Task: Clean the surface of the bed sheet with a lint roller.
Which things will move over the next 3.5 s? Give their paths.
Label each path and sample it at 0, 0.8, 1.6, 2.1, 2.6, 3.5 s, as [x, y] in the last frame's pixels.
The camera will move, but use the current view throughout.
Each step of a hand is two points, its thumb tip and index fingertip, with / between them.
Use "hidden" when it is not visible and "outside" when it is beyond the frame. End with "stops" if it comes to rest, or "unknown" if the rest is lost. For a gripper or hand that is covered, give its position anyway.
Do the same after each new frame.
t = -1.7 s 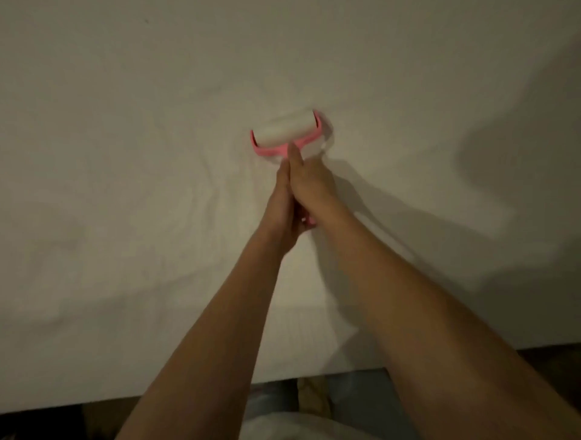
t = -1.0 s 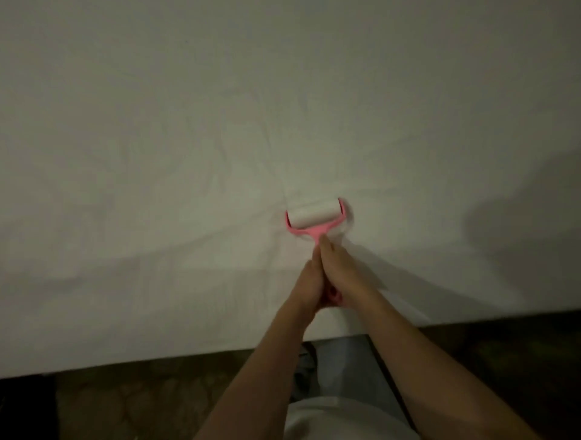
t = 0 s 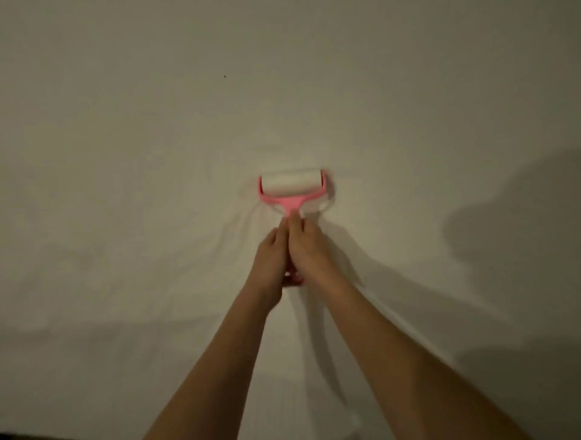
pink lint roller: [293, 201] [301, 318] [373, 387] [380, 113] [374, 281] [444, 414]
left hand: [288, 215]/[307, 227] [297, 343]/[324, 352] [368, 421]/[386, 420] [379, 131]/[400, 160] [372, 303]/[389, 314] outside/[449, 427]
right hand: [290, 208]/[279, 228] [295, 324]/[282, 336] [369, 406]/[354, 408] [371, 122]/[357, 138] [370, 293]/[348, 302] [448, 439]/[427, 437]

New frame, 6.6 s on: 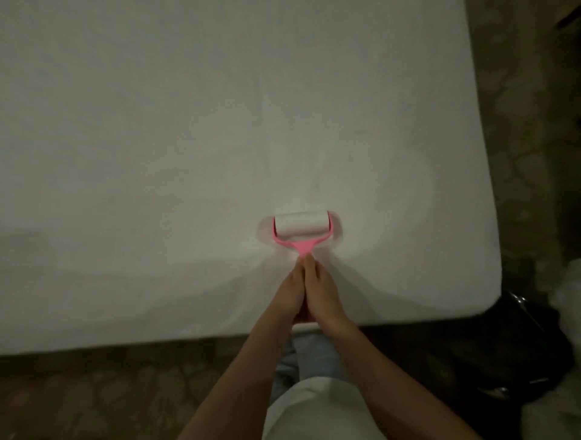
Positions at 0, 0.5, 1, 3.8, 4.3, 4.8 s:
pink lint roller: [304, 244] [334, 335] [318, 85] [432, 222] [498, 346] [493, 207]
right hand: [303, 256]/[295, 267] [334, 353]/[326, 356] [318, 84]/[303, 115] [440, 230]/[420, 243] [507, 362]/[489, 368] [496, 214]/[473, 228]

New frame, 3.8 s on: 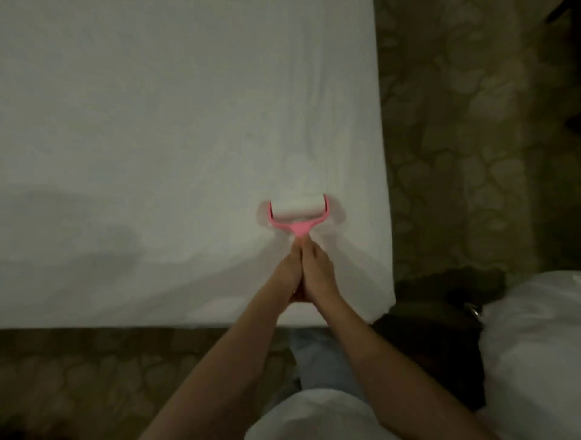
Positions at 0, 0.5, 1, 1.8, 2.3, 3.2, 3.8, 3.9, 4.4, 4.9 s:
pink lint roller: [300, 227] [357, 358] [362, 214] outside outside outside outside outside outside outside
right hand: [299, 235]/[293, 248] [354, 374]/[345, 380] [358, 221]/[346, 234] outside/[360, 15] outside outside outside outside outside outside

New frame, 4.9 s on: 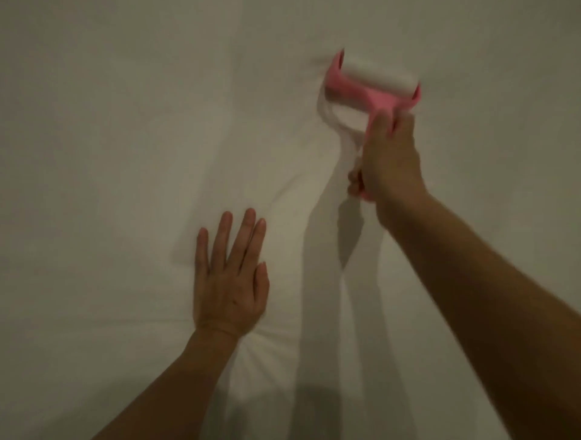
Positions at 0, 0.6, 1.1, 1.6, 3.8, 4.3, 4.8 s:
pink lint roller: [375, 98] [369, 246] outside [289, 167] hidden hidden [53, 3]
left hand: [257, 259]/[256, 217] [256, 245]/[256, 218] [256, 200]/[251, 155] [259, 195]/[251, 160] [76, 120]/[52, 86] [75, 120]/[50, 86] [78, 125]/[54, 87]
right hand: [380, 112]/[383, 111] [373, 272]/[368, 287] outside/[317, 20] [288, 193]/[320, 214] unknown

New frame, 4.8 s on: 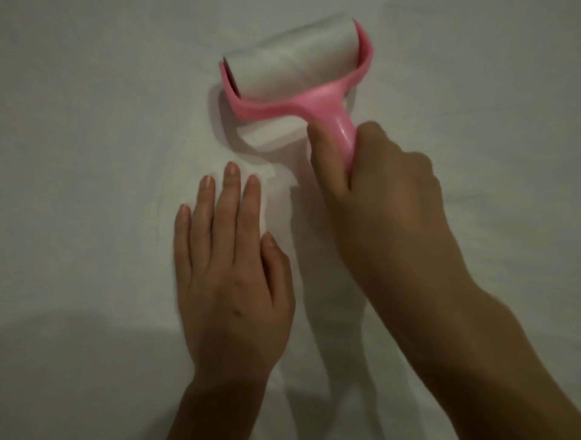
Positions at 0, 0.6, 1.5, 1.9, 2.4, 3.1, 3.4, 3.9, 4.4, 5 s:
pink lint roller: [313, 99] [321, 81] [355, 141] [418, 98] outside outside outside outside outside outside
left hand: [259, 233]/[246, 179] [255, 237]/[242, 174] [228, 252]/[225, 193] [222, 264]/[216, 203] [311, 362]/[307, 279] [448, 346]/[464, 290] [450, 354]/[465, 296] outside outside outside
right hand: [311, 150]/[344, 184] [318, 81]/[340, 136] [366, 170]/[396, 202] [474, 118]/[477, 227] outside outside outside outside unknown

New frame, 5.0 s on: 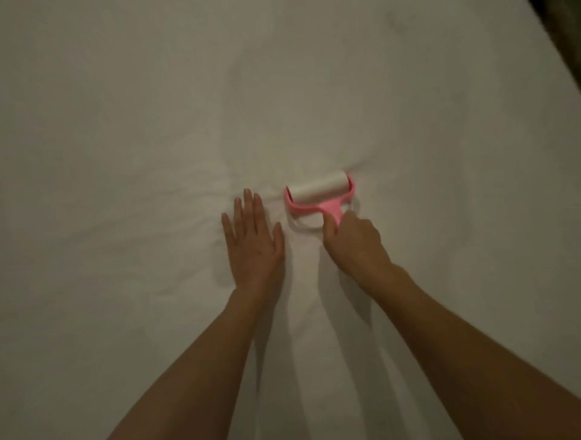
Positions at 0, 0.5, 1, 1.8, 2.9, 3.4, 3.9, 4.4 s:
pink lint roller: [326, 205] [293, 108] [461, 437] [474, 325] outside outside outside outside
left hand: [273, 226]/[252, 202] [278, 218]/[254, 196] [342, 412]/[328, 367] [392, 307]/[383, 275] [506, 371]/[482, 334] outside/[542, 373] outside/[553, 268] outside/[550, 270]
right hand: [328, 211]/[339, 225] [295, 111]/[305, 115] outside [477, 341]/[478, 342] outside outside outside outside

